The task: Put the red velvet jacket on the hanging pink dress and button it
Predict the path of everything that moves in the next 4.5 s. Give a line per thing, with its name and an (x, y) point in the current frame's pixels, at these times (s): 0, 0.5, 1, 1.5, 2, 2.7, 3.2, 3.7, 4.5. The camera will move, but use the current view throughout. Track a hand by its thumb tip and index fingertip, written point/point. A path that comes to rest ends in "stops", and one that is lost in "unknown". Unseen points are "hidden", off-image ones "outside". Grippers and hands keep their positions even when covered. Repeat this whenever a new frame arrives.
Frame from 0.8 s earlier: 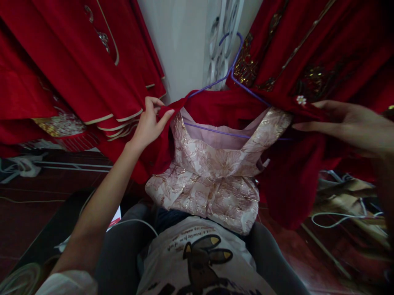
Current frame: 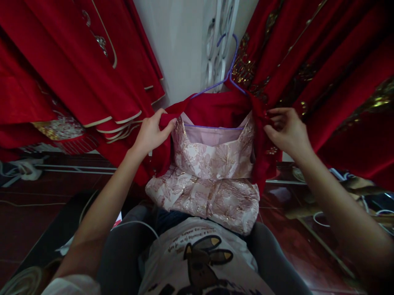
red velvet jacket: (217, 113) (216, 131) (221, 130) (221, 131) (221, 130) (223, 131) (223, 131) (223, 134) (220, 134)
left hand: (175, 122)/(170, 122) (212, 133)/(209, 137) (215, 130)/(212, 124) (213, 135)/(210, 129) (214, 136)/(214, 132) (218, 136)/(216, 135) (219, 138)/(219, 139) (205, 140)/(208, 138) (192, 158)/(193, 155)
right hand: (267, 125)/(269, 115) (215, 141)/(213, 138) (222, 147)/(223, 130) (222, 134)/(219, 126) (222, 129)/(219, 122) (221, 133)/(222, 123) (222, 136)/(221, 125) (231, 156)/(231, 133) (229, 153)/(233, 137)

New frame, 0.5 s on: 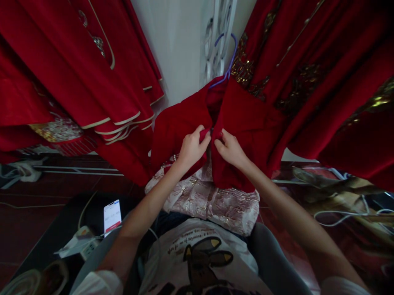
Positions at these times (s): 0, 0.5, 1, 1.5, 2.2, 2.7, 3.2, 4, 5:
left hand: (212, 133)/(209, 138) (215, 130)/(212, 124) (212, 135)/(209, 129) (214, 137)/(213, 132) (217, 137)/(216, 135) (218, 138)/(219, 139) (204, 141)/(207, 138) (192, 159)/(193, 155) (187, 154)/(186, 147)
right hand: (215, 141)/(212, 139) (221, 148)/(222, 130) (221, 134)/(218, 126) (221, 130)/(218, 122) (221, 133)/(222, 123) (221, 136)/(221, 125) (231, 156)/(231, 133) (229, 154)/(233, 137) (205, 157)/(200, 152)

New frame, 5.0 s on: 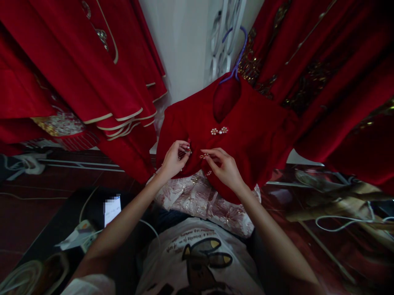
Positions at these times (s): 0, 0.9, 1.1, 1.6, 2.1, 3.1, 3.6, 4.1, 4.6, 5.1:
left hand: (189, 153)/(188, 146) (190, 151)/(190, 147) (189, 152)/(189, 148) (188, 161)/(187, 149) (188, 175)/(187, 170) (190, 172)/(191, 169) (193, 174)/(191, 172) (191, 175)/(192, 170) (192, 172)/(194, 171) (187, 168)/(188, 162)
right hand: (207, 157)/(202, 151) (197, 148)/(191, 145) (196, 149)/(192, 147) (211, 166)/(208, 163) (204, 175)/(208, 170) (198, 173)/(198, 169) (196, 172)/(195, 169) (196, 171)/(196, 168) (196, 170)/(194, 168) (205, 165)/(204, 162)

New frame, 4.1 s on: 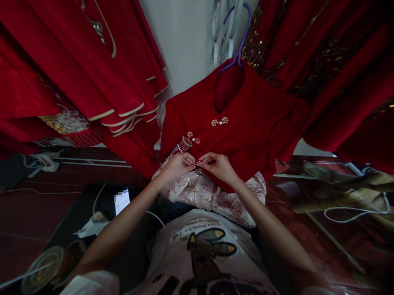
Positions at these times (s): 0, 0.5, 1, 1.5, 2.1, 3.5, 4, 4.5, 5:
left hand: (195, 168)/(195, 163) (196, 165)/(197, 164) (190, 161)/(191, 155) (195, 166)/(195, 164) (199, 166)/(196, 164) (196, 138)/(198, 138) (216, 127)/(218, 120) (222, 122)/(224, 123) (209, 122)/(206, 121)
right hand: (199, 164)/(199, 161) (200, 163)/(198, 161) (208, 157)/(207, 155) (203, 165)/(202, 162) (201, 165)/(202, 163) (219, 172)/(219, 169) (231, 180)/(231, 176) (238, 176)/(231, 170) (214, 108)/(233, 99)

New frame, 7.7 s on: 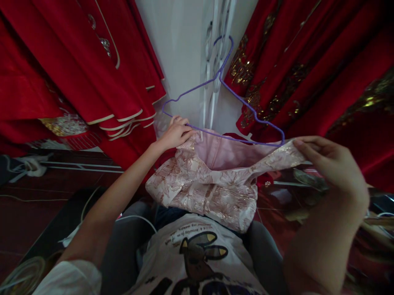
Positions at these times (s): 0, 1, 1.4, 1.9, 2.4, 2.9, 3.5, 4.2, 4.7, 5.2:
pink brocade dress: (208, 182) (208, 175) (207, 174) (208, 175) (207, 174) (209, 173) (212, 176) (202, 202) stops
red velvet jacket: (265, 179) (265, 179) (265, 179) (265, 179) (265, 179) (155, 132) (192, 125) (195, 120) (215, 113) (218, 113)
left hand: (195, 133)/(192, 135) (164, 119)/(166, 129) (157, 118)/(158, 128) (179, 96)/(175, 104) (175, 150)/(176, 144) (181, 95)/(172, 100) (217, 79)/(209, 88) (202, 100)/(195, 107) (202, 100)/(197, 106) (204, 104)/(198, 108)
right hand: (295, 142)/(294, 141) (271, 102)/(270, 102) unknown

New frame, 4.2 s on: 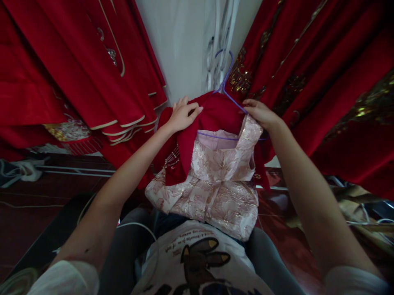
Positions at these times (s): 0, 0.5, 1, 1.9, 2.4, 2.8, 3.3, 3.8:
red velvet jacket: (197, 127) (216, 119) (219, 119) (219, 137) (219, 140) stops
left hand: (203, 108)/(197, 114) (204, 108)/(198, 113) (206, 111)/(200, 115) (206, 140)/(206, 135) (211, 144)/(206, 137) (214, 146)/(213, 140) stops
right hand: (238, 109)/(241, 106) (288, 114)/(283, 106) (263, 136)/(258, 125) (222, 153)/(215, 138) (218, 142)/(219, 137) (222, 141)/(222, 135) stops

